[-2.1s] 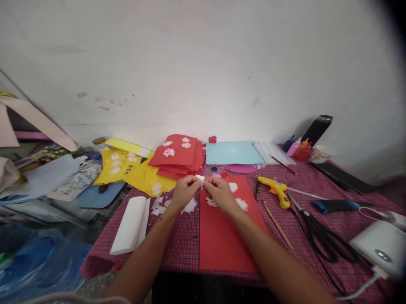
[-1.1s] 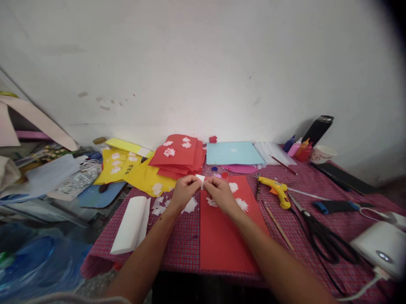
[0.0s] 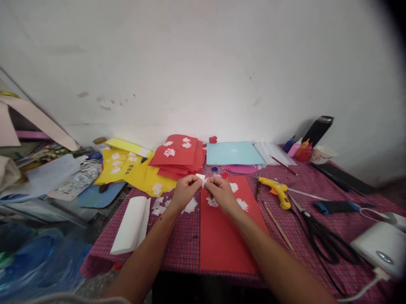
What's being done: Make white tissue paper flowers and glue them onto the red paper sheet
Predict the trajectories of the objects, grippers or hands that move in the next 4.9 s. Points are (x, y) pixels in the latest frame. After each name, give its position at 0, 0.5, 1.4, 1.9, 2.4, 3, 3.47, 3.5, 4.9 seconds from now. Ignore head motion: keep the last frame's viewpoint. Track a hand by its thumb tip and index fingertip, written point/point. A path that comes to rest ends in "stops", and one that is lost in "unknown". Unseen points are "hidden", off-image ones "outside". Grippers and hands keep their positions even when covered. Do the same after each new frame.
small folded white tissue paper: (201, 178) (201, 178) (202, 178) (201, 178) (201, 178) (197, 178) (197, 178) (197, 178) (187, 173)
white tissue petal piece: hidden hidden hidden hidden hidden (206, 182) (207, 181) (207, 181) (188, 206)
left hand: (201, 181)/(201, 186) (200, 181)/(200, 184) (204, 183)/(204, 183) (201, 180)/(201, 184) (201, 181)/(203, 183) (197, 179)/(198, 182) (196, 180)/(196, 183) (196, 180)/(196, 183) (185, 173)/(183, 177)
right hand: (206, 183)/(208, 188) (207, 183)/(209, 188) (205, 182)/(208, 188) (206, 184)/(208, 187) (204, 182)/(208, 187) (210, 183)/(213, 187) (210, 182)/(213, 187) (210, 183)/(213, 187) (197, 204)/(194, 205)

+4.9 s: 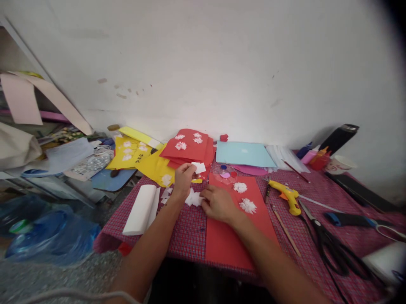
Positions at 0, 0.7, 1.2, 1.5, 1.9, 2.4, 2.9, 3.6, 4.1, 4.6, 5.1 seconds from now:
small folded white tissue paper: (199, 167) (213, 175) (215, 175) (216, 175) (215, 176) stops
left hand: (197, 167)/(195, 171) (210, 174)/(210, 179) (211, 174)/(211, 178) (214, 179)/(213, 181) stops
right hand: (206, 199)/(203, 199) (219, 177)/(220, 185) (222, 175)/(222, 182) (222, 175)/(222, 183) (224, 177)/(224, 178) (218, 181)/(216, 184) stops

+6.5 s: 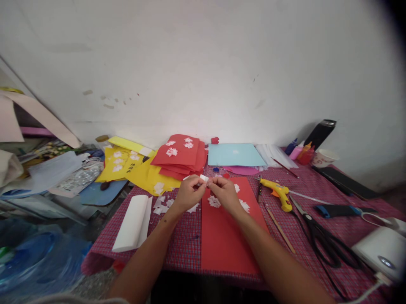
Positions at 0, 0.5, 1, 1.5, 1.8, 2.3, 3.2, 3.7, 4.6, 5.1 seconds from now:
left hand: (205, 184)/(205, 189) (204, 183)/(204, 188) (204, 182)/(207, 183) (205, 182)/(208, 182) (204, 183)/(208, 181) (204, 185)/(210, 181) (204, 182)/(208, 182) (203, 183)/(204, 184) stops

